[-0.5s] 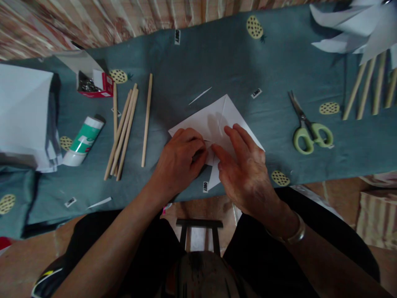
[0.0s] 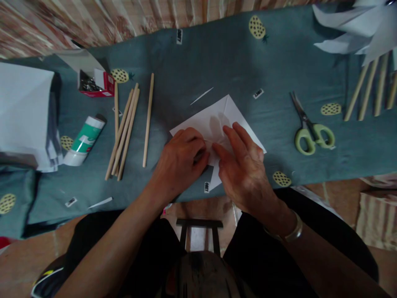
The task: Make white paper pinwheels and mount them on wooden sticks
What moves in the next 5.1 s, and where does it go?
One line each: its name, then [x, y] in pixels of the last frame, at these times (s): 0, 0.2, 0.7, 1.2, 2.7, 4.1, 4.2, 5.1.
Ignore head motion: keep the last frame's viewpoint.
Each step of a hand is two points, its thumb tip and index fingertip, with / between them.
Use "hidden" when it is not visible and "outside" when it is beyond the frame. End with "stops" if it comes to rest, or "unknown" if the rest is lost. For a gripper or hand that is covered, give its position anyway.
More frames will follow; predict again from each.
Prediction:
white paper pinwheel: [217, 141] [216, 141] [216, 142] [210, 152] [210, 159] stops
left hand: [207, 151]/[205, 155] [207, 155]/[210, 148] [210, 164]/[212, 160] [214, 188]/[215, 176] [212, 198]/[223, 188] [212, 195]/[219, 182] stops
right hand: [225, 161]/[211, 147] [224, 159]/[208, 145] [236, 150]/[223, 134] [248, 164]/[241, 143] [218, 168]/[214, 167] [220, 169]/[211, 168] [219, 169]/[210, 168] [217, 172]/[202, 168]

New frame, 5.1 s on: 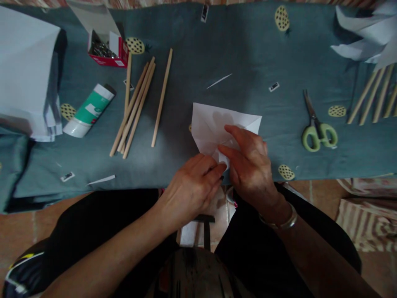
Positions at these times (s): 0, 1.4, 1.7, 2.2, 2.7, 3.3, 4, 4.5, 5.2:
white paper pinwheel: [220, 142] [221, 140] [219, 135] [219, 134] [220, 132] [219, 131] [223, 138] stops
left hand: [221, 178]/[228, 170] [203, 162]/[211, 156] [195, 157]/[214, 145] [214, 171]/[220, 163] [222, 169]/[222, 162] [218, 168]/[215, 169] [217, 176]/[229, 163] [217, 174]/[224, 166] [219, 173]/[224, 165]
right hand: [228, 157]/[213, 152] [253, 134]/[243, 112] [260, 149]/[251, 130] [259, 153]/[246, 140] [257, 157]/[244, 146] [258, 158]/[247, 146] [233, 150]/[232, 153] [231, 148]/[229, 149] [231, 148]/[228, 148]

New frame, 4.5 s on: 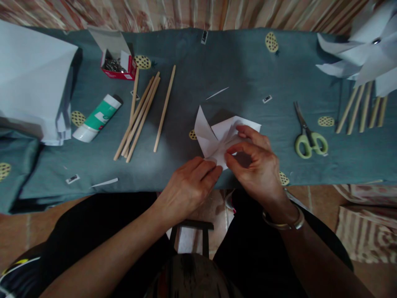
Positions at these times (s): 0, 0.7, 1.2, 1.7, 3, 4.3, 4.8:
white paper pinwheel: [221, 144] [221, 144] [221, 144] [221, 143] [222, 146] [227, 154] [227, 155]
left hand: [215, 178]/[222, 171] [217, 178]/[221, 170] [217, 177]/[221, 171] [217, 176]/[221, 170] [215, 178]/[220, 173] [210, 161]/[223, 145] [225, 187]/[226, 181]
right hand: [229, 154]/[226, 155] [228, 154]/[226, 154] [230, 153]/[222, 152] [232, 156]/[220, 149] [226, 163]/[210, 151] [253, 170]/[255, 157] [262, 180]/[246, 171]

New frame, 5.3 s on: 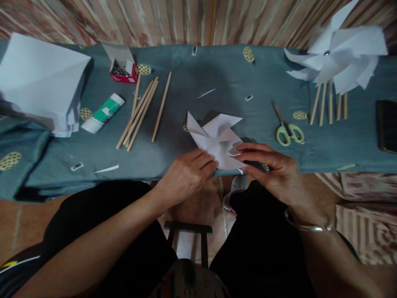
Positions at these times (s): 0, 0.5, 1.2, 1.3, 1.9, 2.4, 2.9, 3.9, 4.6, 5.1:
white paper pinwheel: [216, 142] [215, 142] [214, 140] [214, 140] [213, 139] [213, 139] [212, 139] [211, 140] [210, 139] [209, 134]
left hand: [213, 170]/[214, 168] [214, 171]/[214, 169] [211, 168]/[217, 160] [211, 167]/[217, 159] [212, 167]/[216, 160] [212, 167]/[215, 159] [211, 167]/[215, 158] [194, 144]/[186, 123] [210, 136]/[209, 131] [218, 143]/[215, 138]
right hand: [240, 164]/[234, 159] [228, 152]/[226, 152] [220, 146]/[213, 142] [220, 145]/[214, 142] [221, 146]/[214, 145] [223, 147]/[212, 145] [221, 147]/[211, 144] [219, 150]/[210, 146] [220, 151]/[211, 143] [199, 176]/[211, 138]

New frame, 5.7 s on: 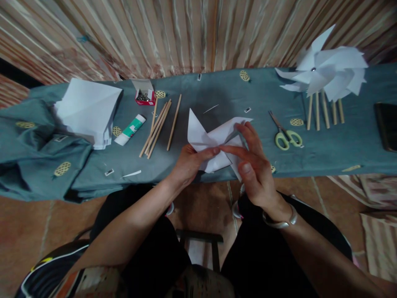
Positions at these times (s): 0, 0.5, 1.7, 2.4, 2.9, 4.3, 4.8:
white paper pinwheel: [218, 147] [217, 141] [216, 136] [218, 138] [217, 137] [194, 122] [87, 98]
left hand: [221, 150]/[218, 144] [218, 143]/[214, 137] [221, 136]/[215, 133] [222, 140]/[216, 135] [220, 138]/[214, 137] [185, 118]/[184, 119] [83, 95]/[93, 98]
right hand: [239, 168]/[219, 147] [263, 135]/[258, 117] [219, 135]/[226, 120] [221, 138]/[224, 130] [218, 136]/[222, 130] [211, 131]/[211, 126] [154, 101]/[150, 100]

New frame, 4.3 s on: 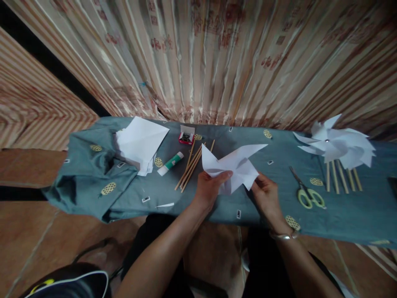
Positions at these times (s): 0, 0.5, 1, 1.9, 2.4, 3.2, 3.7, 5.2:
white paper pinwheel: [233, 170] [168, 146] [150, 146] [160, 146] [200, 156] [238, 165] [240, 171] [246, 175]
small metal thumbtack: hidden hidden hidden hidden hidden [243, 188] [248, 188] [253, 187]
left hand: [235, 172]/[229, 168] [170, 147]/[168, 144] [150, 146]/[148, 142] [161, 146]/[157, 141] [202, 155]/[194, 149] [241, 166]/[235, 161] [243, 172]/[239, 169] [249, 178]/[245, 175]
right hand: [244, 177]/[243, 172] [199, 144]/[195, 141] [185, 135]/[185, 136] [184, 134]/[183, 137] [236, 176]/[236, 179] [245, 189]/[241, 189] [252, 194]/[248, 192] [258, 192]/[253, 192]

